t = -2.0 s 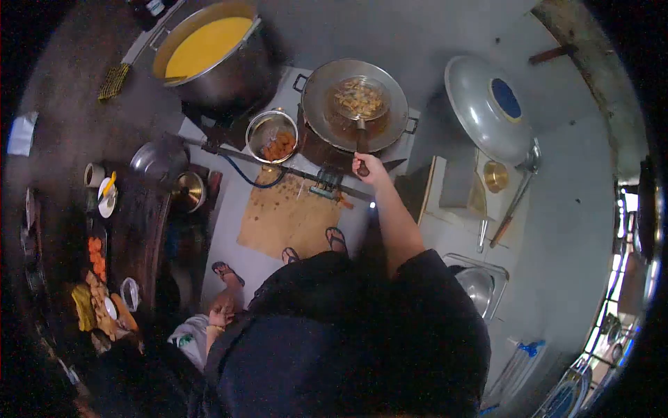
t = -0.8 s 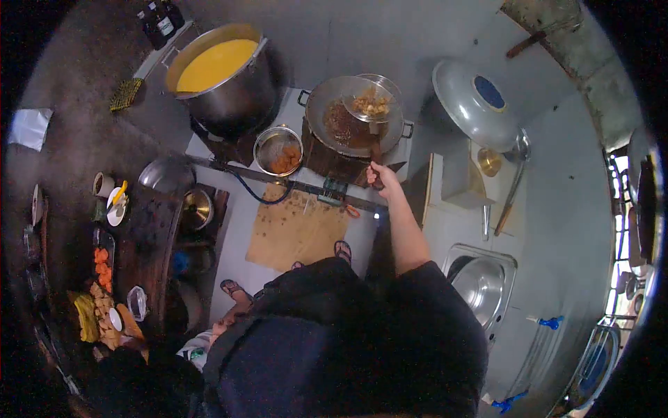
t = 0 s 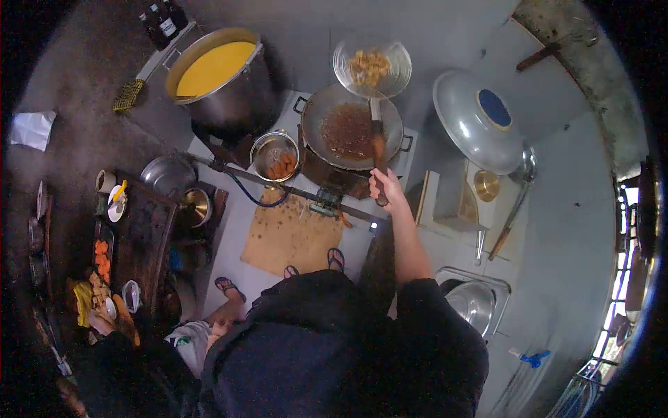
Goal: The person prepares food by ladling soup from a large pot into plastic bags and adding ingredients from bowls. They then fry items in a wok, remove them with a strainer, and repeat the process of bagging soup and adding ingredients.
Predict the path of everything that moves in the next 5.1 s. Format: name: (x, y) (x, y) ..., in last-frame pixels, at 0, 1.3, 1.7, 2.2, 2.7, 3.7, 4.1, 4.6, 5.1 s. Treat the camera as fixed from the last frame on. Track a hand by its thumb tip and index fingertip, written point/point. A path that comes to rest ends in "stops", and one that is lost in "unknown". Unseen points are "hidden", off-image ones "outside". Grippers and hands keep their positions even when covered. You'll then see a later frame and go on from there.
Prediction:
wire strainer with wooden handle: (374, 94) (345, 132) (338, 146) (334, 139) stops
fried food pieces: (368, 68) (349, 111) (350, 132) stops
clear plastic bag: hidden hidden hidden hidden hidden (77, 206) (83, 203) (88, 201) (98, 196)
left hand: (230, 317)/(231, 317) (92, 224)/(95, 222) (110, 248)/(114, 249) (126, 212)/(130, 213) (86, 196)/(91, 196) (73, 212)/(75, 210) (82, 206)/(84, 205) (84, 229)/(88, 221) (96, 227)/(101, 226)
right hand: (377, 168)/(375, 171) (332, 164)/(330, 169) (301, 164)/(300, 172) (69, 168)/(61, 153) unknown

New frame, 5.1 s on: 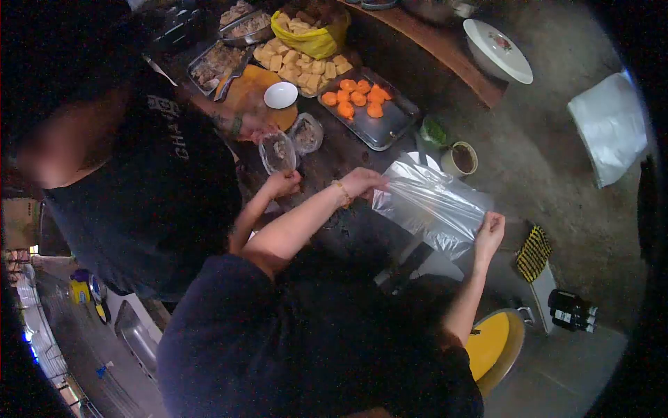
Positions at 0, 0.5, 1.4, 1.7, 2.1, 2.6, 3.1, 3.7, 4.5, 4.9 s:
wire strainer with wooden handle: (340, 408) (340, 408) (340, 408) (340, 408) (340, 408) (340, 408) (340, 408) (340, 408) (334, 412) outside
fried food pieces: (348, 408) (348, 408) (348, 408) (348, 408) (348, 408) (348, 408) (348, 408) (348, 408) (345, 412) outside
clear plastic bag: (432, 205) (432, 218) (413, 217) (384, 273) (325, 343) (373, 243) (431, 65) (298, 171) (335, 213) (262, 312)
small steel bowl: outside outside outside outside outside outside outside (365, 119) (346, 182) (345, 185)
left hand: (386, 177)/(385, 184) (390, 178)/(387, 184) (400, 186)/(400, 188) (376, 243)/(383, 238) (335, 325)/(346, 329) (410, 190)/(402, 179) outside (318, 130)/(323, 137) (336, 194)/(333, 195) (274, 313)/(277, 302)
right hand: (489, 211)/(488, 214) (495, 216)/(501, 221) (424, 226)/(430, 229) (416, 282)/(424, 277) (326, 360)/(334, 359) (321, 384)/(321, 384) (340, 340)/(340, 339) (300, 359)/(297, 358) (317, 408)/(315, 404) outside

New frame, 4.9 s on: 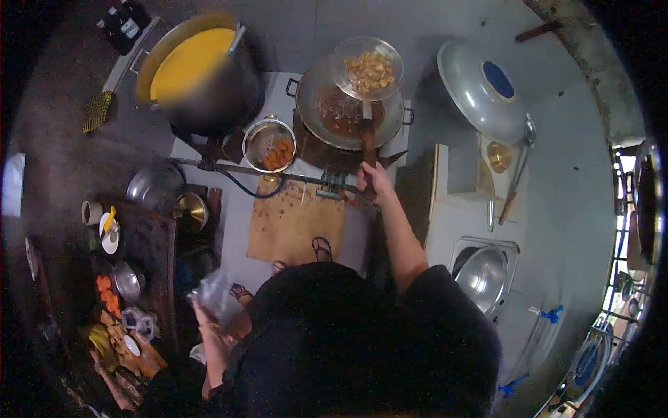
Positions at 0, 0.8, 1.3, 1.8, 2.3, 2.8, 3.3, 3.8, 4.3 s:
wire strainer with wooden handle: (367, 96) (375, 109) (381, 100) (380, 102) (378, 110) (210, 193) (119, 255) (120, 260) (120, 249)
fried food pieces: (368, 71) (372, 81) (374, 66) (372, 60) (372, 92) (166, 205) (103, 260) (128, 278) (133, 280)
clear plastic bag: (216, 296) (239, 315) (276, 321) (282, 342) (283, 347) (296, 355) (295, 362) (286, 363) (290, 363)
left hand: (191, 291)/(204, 287) (223, 318)/(231, 323) (250, 327)/(261, 326) (266, 352)/(278, 351) (266, 366)/(273, 359) (285, 370)/(282, 365) (288, 380)/(286, 376) (279, 376)/(279, 374) (279, 373)/(279, 371)
right hand: (363, 159)/(364, 166) (379, 153)/(380, 156) (401, 155)/(401, 159) (410, 163)/(411, 165) (400, 162)/(406, 169) (283, 282)/(283, 275) (169, 308)/(159, 295) (174, 304)/(158, 295) (179, 305)/(166, 291)

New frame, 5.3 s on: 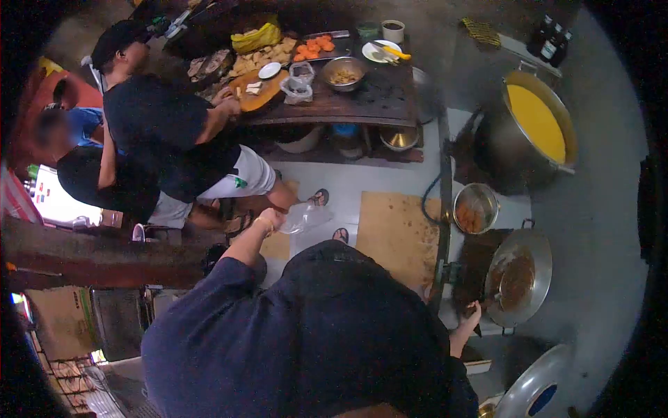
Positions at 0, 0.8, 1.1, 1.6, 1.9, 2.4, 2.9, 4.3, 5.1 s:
wire strainer with wooden handle: (503, 291) hidden hidden hidden hidden hidden hidden (513, 255) hidden
clear plastic bag: (305, 218) (280, 221) (283, 250) hidden hidden hidden hidden hidden hidden
handful of sliced tofu: (254, 88) (254, 88) (254, 88) (251, 84) (248, 82) (256, 85) (255, 83) (512, 237) hidden
left hand: (283, 217)/(283, 220) (259, 228)/(262, 228) (286, 293)/(283, 292) (308, 264)/(309, 267) (306, 251)/(308, 255) (308, 249)/(310, 253) (267, 225)/(267, 227) (277, 215)/(276, 214) (253, 262)/(255, 260)
right hand: (479, 298)/(475, 301) (338, 122)/(338, 113) (262, 89)/(262, 80) (261, 89)/(256, 82) (255, 85)/(247, 78) (264, 86)/(252, 84) (262, 85)/(254, 83) (497, 236)/(511, 235) (274, 90)/(277, 80)

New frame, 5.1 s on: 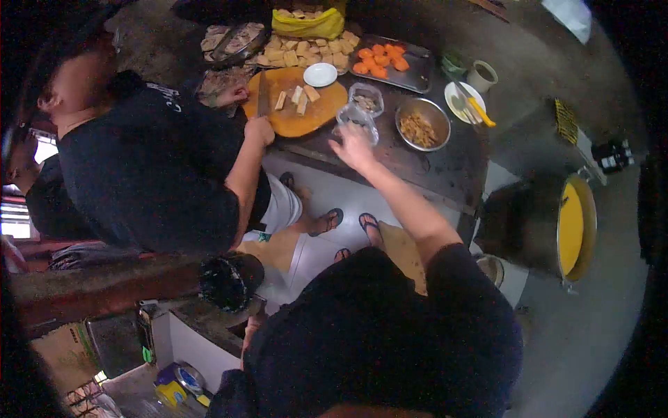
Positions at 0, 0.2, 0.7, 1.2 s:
left hand: (265, 311)/(266, 307) (280, 319)/(281, 316) (265, 117)/(267, 116) (268, 87)/(272, 89)
right hand: (332, 139)/(340, 123) (294, 110)/(304, 87) (289, 109)/(293, 91) (294, 105)/(293, 91)

